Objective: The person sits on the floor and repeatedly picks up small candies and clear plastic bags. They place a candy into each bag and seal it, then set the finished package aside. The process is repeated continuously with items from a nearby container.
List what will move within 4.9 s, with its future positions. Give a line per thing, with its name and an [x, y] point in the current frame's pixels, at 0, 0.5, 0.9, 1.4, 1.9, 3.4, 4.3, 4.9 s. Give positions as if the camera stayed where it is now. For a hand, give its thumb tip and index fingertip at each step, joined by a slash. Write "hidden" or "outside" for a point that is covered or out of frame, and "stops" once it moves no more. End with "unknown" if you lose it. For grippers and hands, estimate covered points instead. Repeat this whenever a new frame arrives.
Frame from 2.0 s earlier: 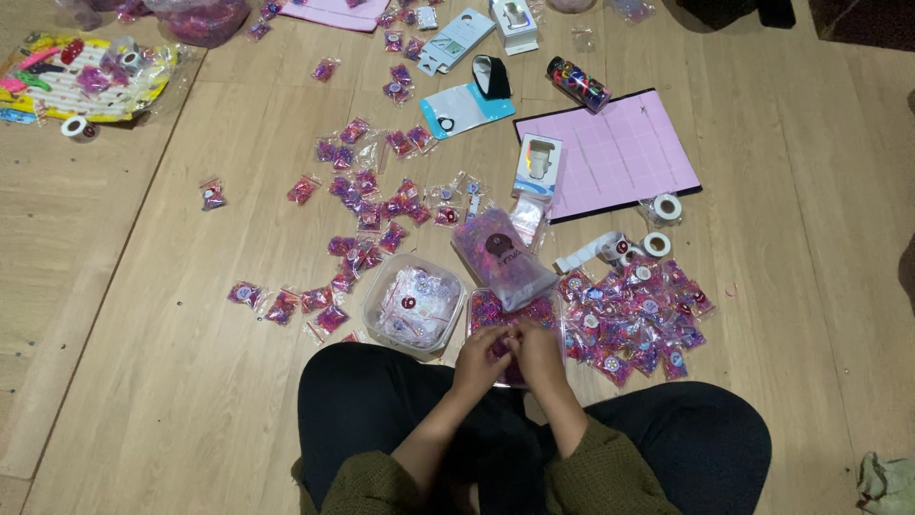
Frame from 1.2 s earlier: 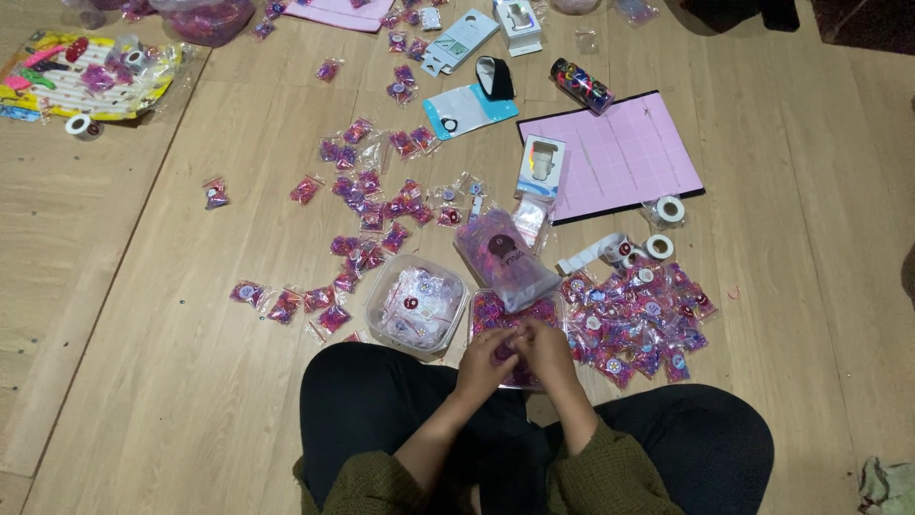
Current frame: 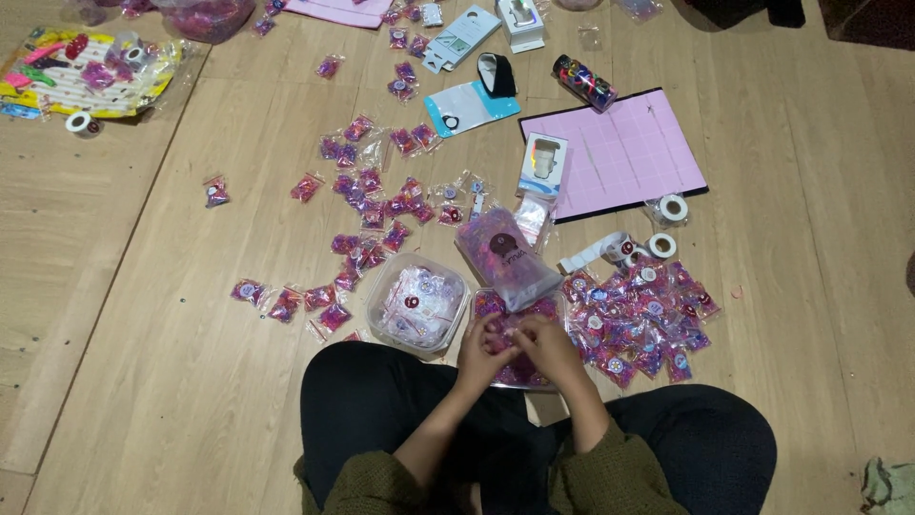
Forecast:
left hand: [517, 353]/[499, 315] [506, 328]/[504, 320] [509, 335]/[505, 319] [505, 329]/[505, 320] [502, 328]/[503, 324] [521, 347]/[501, 313] [517, 342]/[504, 317] [513, 341]/[511, 324]
right hand: [514, 335]/[512, 335] [526, 320]/[531, 319] [519, 333]/[518, 332] [514, 336]/[516, 332] [508, 340]/[508, 333] [517, 329]/[520, 327] [523, 364]/[527, 363] [527, 360]/[524, 364]

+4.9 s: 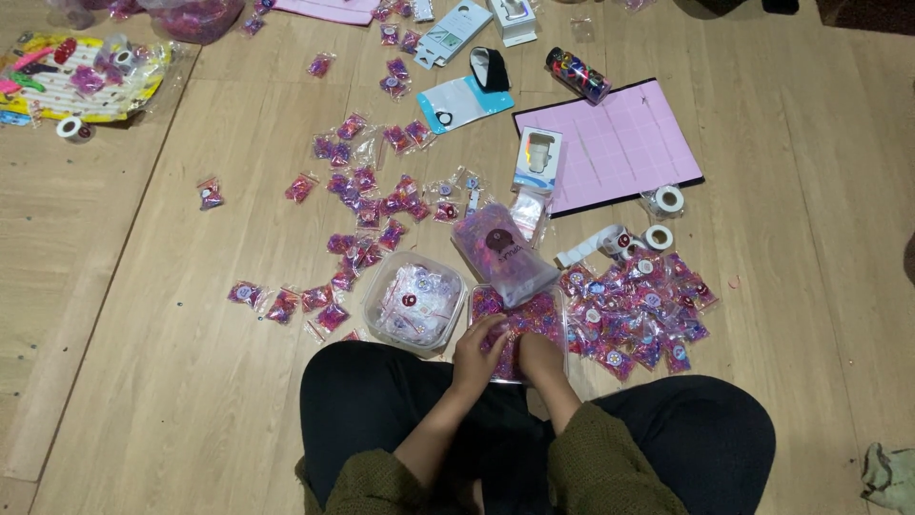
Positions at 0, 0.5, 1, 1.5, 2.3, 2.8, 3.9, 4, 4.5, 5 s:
left hand: [509, 336]/[507, 320] [511, 338]/[503, 319] [503, 325]/[486, 300] [517, 338]/[500, 304] [518, 344]/[505, 309] [515, 343]/[499, 306] [514, 334]/[509, 320] stops
right hand: [525, 355]/[522, 359] [521, 345]/[519, 347] [548, 303]/[552, 296] [520, 320]/[516, 310] [517, 328]/[518, 320] [515, 319]/[516, 318] [520, 330]/[522, 320] [521, 331]/[524, 321] [524, 320]/[523, 314] [516, 328]/[516, 320]

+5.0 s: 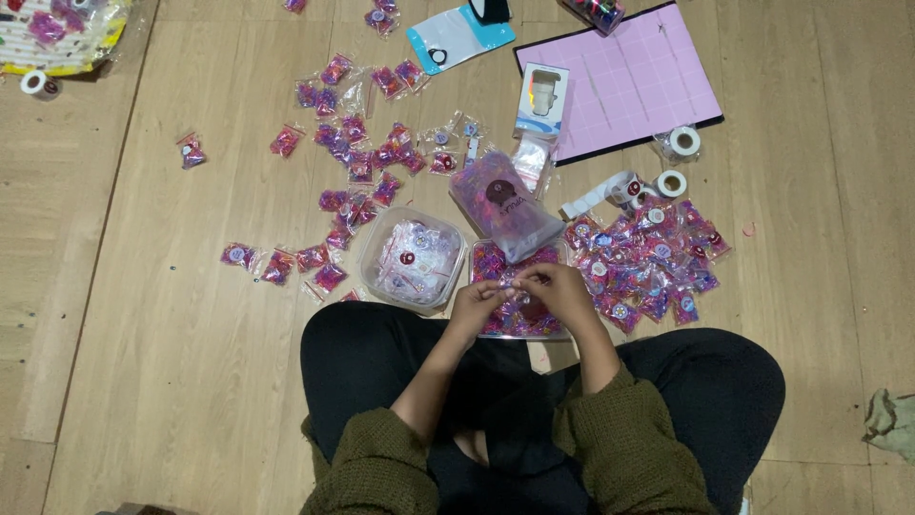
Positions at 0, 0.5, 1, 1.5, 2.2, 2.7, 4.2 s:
left hand: [513, 292]/[511, 282] [521, 303]/[507, 265] [515, 291]/[482, 255] [519, 290]/[495, 266] [520, 296]/[501, 268] [519, 298]/[505, 270] [520, 303]/[493, 264]
right hand: [516, 286]/[516, 279] [507, 290]/[504, 285] [520, 298]/[518, 271] [520, 299]/[510, 299] [530, 272]/[529, 261] [508, 288]/[507, 275] [520, 285]/[512, 284]

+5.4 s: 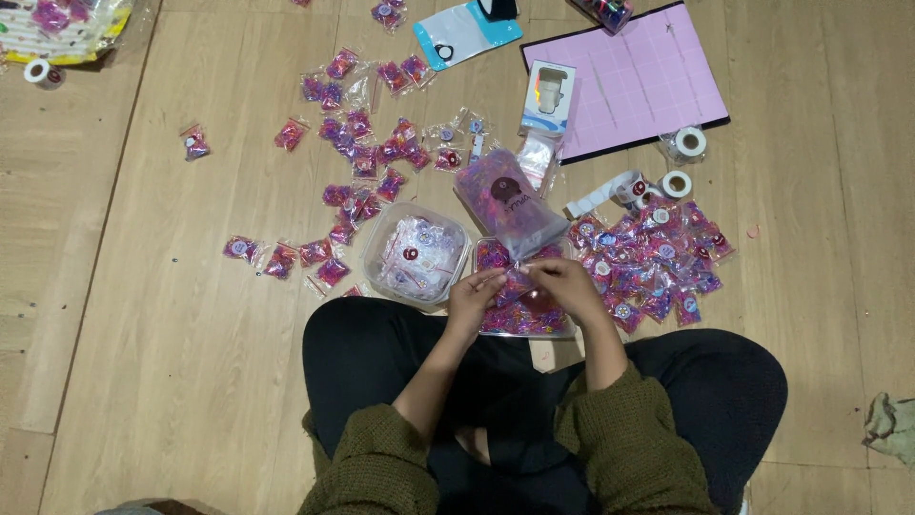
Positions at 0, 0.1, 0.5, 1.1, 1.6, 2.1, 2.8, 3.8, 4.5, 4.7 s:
left hand: [505, 279]/[502, 268] [506, 280]/[501, 268] [512, 284]/[503, 264] [532, 314]/[519, 268] [521, 296]/[507, 270] [525, 296]/[506, 265] [522, 297]/[503, 262] [519, 299]/[510, 267] [510, 288]/[503, 267] [511, 288]/[505, 269]
right hand: [527, 275]/[523, 268] [528, 271]/[526, 266] [527, 274]/[529, 265] [519, 292]/[517, 292] [520, 290]/[522, 283] [515, 296]/[515, 294] [526, 274]/[526, 260] [524, 285]/[524, 267] [517, 280]/[515, 293] [520, 284]/[522, 283]

